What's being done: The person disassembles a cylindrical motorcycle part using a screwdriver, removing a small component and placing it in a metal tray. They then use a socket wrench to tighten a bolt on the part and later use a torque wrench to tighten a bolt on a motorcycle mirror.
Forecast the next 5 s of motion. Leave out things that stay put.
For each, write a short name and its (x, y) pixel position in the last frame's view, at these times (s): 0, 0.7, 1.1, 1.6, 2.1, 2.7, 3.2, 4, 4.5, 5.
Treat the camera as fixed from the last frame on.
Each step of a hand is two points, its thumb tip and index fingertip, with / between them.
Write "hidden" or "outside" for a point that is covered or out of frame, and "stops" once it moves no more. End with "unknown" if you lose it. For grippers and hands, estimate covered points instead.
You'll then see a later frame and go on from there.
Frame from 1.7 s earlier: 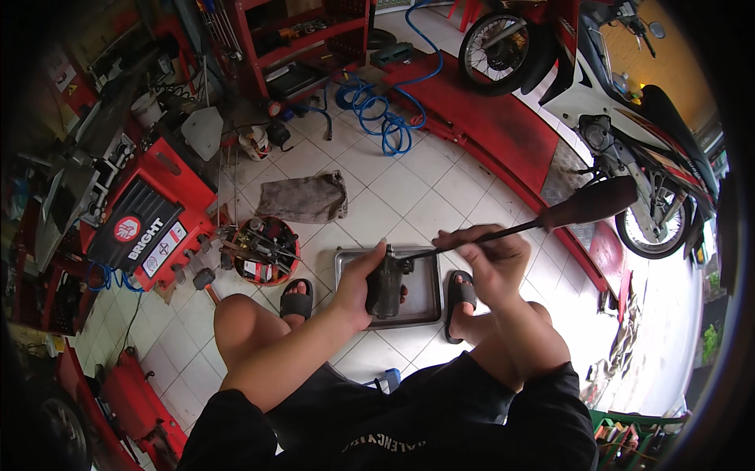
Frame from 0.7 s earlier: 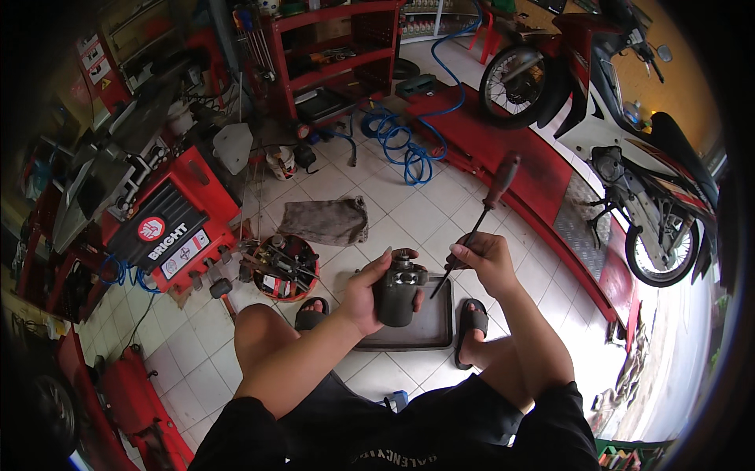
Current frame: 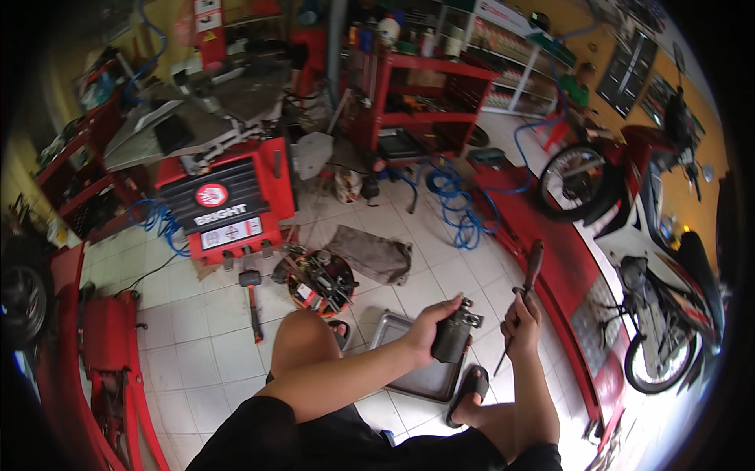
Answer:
dark cylindrical starter motor: (454, 332) (418, 323) (432, 328) (447, 322) (432, 316) (425, 333) (450, 331) (430, 320) (439, 326) (439, 334)
long screwdriver with red and black handle: (525, 294) (534, 300) (491, 302) (535, 319) (519, 327) (513, 314) (536, 309) (538, 290) (549, 301) (563, 295)
left hand: (455, 297)/(471, 305) (415, 290)/(434, 301) (432, 296)/(449, 309) (444, 289)/(453, 303) (423, 282)/(437, 294) (430, 304)/(438, 316) (453, 302)/(466, 317) (426, 286)/(442, 301) (441, 296)/(455, 312) (441, 305)/(454, 319)
right hand: (519, 295)/(514, 293) (512, 303)/(506, 298) (491, 313)/(492, 302) (520, 310)/(523, 302) (508, 316)/(505, 311) (501, 311)/(502, 308) (518, 304)/(531, 296) (534, 286)/(532, 282) (549, 288)/(544, 285) (560, 277)/(555, 275)

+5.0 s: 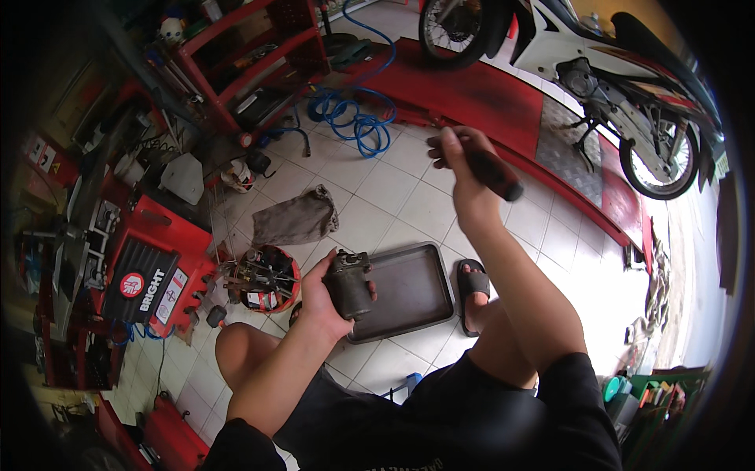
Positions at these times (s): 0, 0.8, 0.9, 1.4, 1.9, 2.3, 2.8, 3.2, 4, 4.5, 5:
dark cylindrical starter motor: (350, 285) (339, 287) (345, 285) (363, 282) (359, 281) (351, 281) (337, 274) (333, 272) (341, 274) (336, 277) (330, 272)
long screwdriver with red and black handle: (473, 155) (407, 168) (423, 158) (457, 166) (474, 170) (463, 177) (419, 181) (424, 186) (462, 174) (449, 173) (450, 176)
left hand: (331, 253)/(358, 259) (318, 254)/(337, 263) (323, 251)/(342, 260) (342, 249)/(366, 257) (339, 251)/(361, 258) (329, 252)/(351, 257) (310, 244)/(334, 250) (307, 243)/(329, 248) (318, 243)/(340, 246) (313, 247)/(332, 250) (302, 244)/(324, 248)
right hand: (448, 135)/(446, 134) (391, 160)/(393, 161) (407, 156)/(406, 153) (435, 166)/(438, 156) (448, 153)/(443, 152) (434, 160)/(427, 160) (419, 162)/(410, 173) (423, 168)/(413, 178) (460, 153)/(446, 163) (457, 152)/(444, 164) (445, 159)/(433, 167)

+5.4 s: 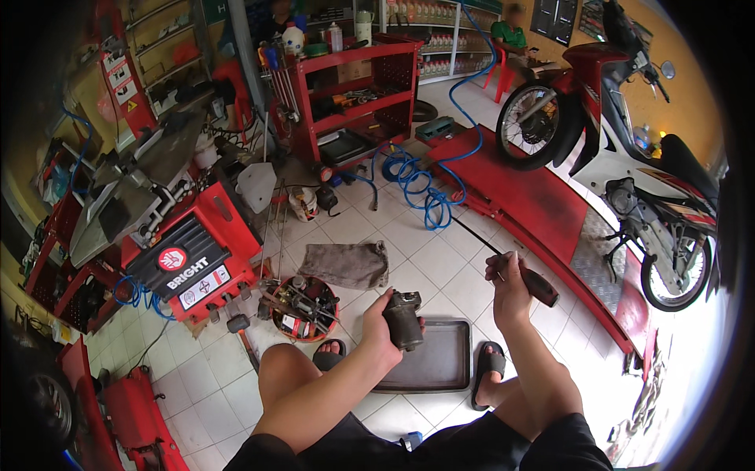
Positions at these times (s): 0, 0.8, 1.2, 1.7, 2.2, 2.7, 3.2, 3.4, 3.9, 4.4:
dark cylindrical starter motor: (403, 319) (403, 321) (413, 319) (407, 319) (399, 318) (402, 318) (407, 319) (405, 319) (401, 311) (405, 303)
left hand: (388, 289)/(407, 298) (386, 291)/(405, 296) (398, 289)/(410, 296) (390, 290)/(408, 299) (383, 290)/(403, 298) (388, 291)/(406, 297) (391, 291)/(411, 296) (391, 292)/(412, 297) (389, 276)/(406, 284) (410, 304)/(400, 277)

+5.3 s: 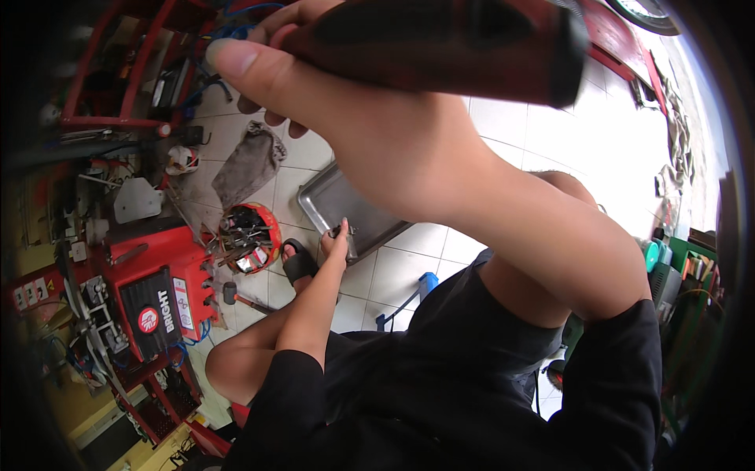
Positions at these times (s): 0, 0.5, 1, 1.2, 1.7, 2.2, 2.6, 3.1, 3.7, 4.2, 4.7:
dark cylindrical starter motor: (343, 239) (350, 203) (356, 205) (353, 206) (343, 212) stops
long screwdriver with red and black handle: (377, 45) (346, 82) (326, 87) (336, 98) (313, 184) (316, 211) (304, 206) (283, 200) (285, 196) (295, 189) (293, 190)
left hand: (345, 219)/(341, 229) (344, 184)/(340, 194) (347, 192)/(329, 199) (345, 189)/(328, 199) (324, 222)/(315, 211) (291, 270)/(272, 237) (307, 265)/(288, 240) (317, 261)/(301, 240) stops
right hand: (228, 67)/(262, 77) (265, 86)/(295, 95) (236, 110)/(269, 113) (266, 124)/(288, 120) (295, 207)/(300, 190) (306, 233)/(310, 214) (291, 226)/(293, 206) (275, 229)/(271, 185) (272, 229)/(274, 182) (278, 222)/(281, 178) (279, 223)/(280, 178)

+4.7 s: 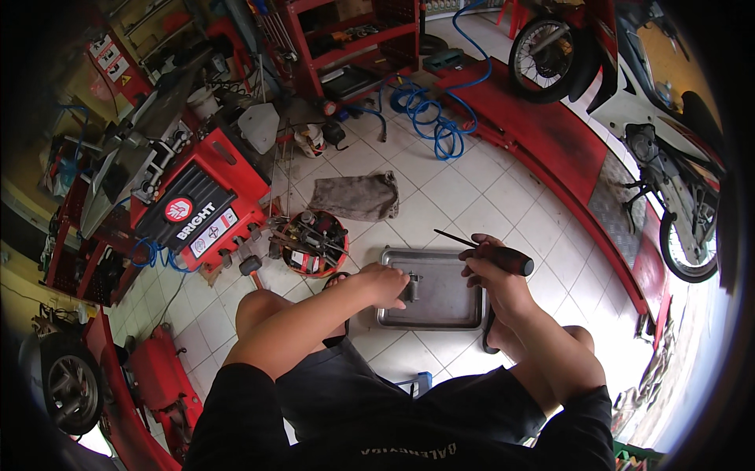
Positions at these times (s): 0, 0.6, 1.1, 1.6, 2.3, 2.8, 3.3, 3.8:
long screwdriver with red and black handle: (487, 252) (486, 253) (483, 251) (516, 237) (551, 223) (553, 213) (540, 211) (536, 194)
left hand: (399, 307)/(399, 282) (403, 309)/(403, 284) (406, 310)/(408, 282) (427, 263)/(432, 223) (418, 227)/(409, 182) (411, 209)/(399, 167) stops
right hand: (472, 261)/(474, 239) (471, 263)/(472, 241) (462, 266)/(469, 236) (489, 244)/(511, 220) (531, 221)/(547, 204) (531, 220)/(548, 201) (520, 215)/(537, 192) (521, 204)/(537, 182)

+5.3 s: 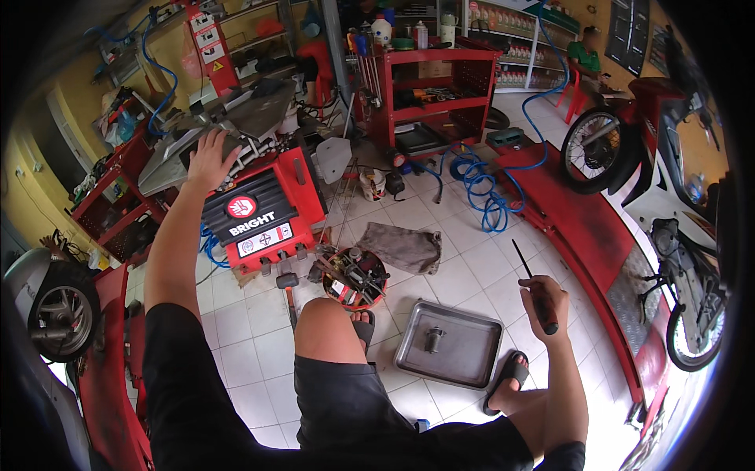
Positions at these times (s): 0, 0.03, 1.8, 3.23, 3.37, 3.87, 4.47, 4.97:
long screwdriver with red and black handle: (537, 290) (536, 290) (507, 343) stops
left hand: (237, 151)/(224, 131) (236, 151)/(224, 131) (429, 344)/(429, 327) (431, 346)/(434, 326) (431, 345)/(433, 327) (408, 229)/(406, 206) (189, 135)/(179, 119) (177, 126)/(169, 118)
right hand: (527, 290)/(531, 284) (526, 291)/(530, 284) (509, 351)/(508, 340) (503, 353)/(503, 341) (497, 351)/(502, 339) (506, 353)/(504, 340) stops

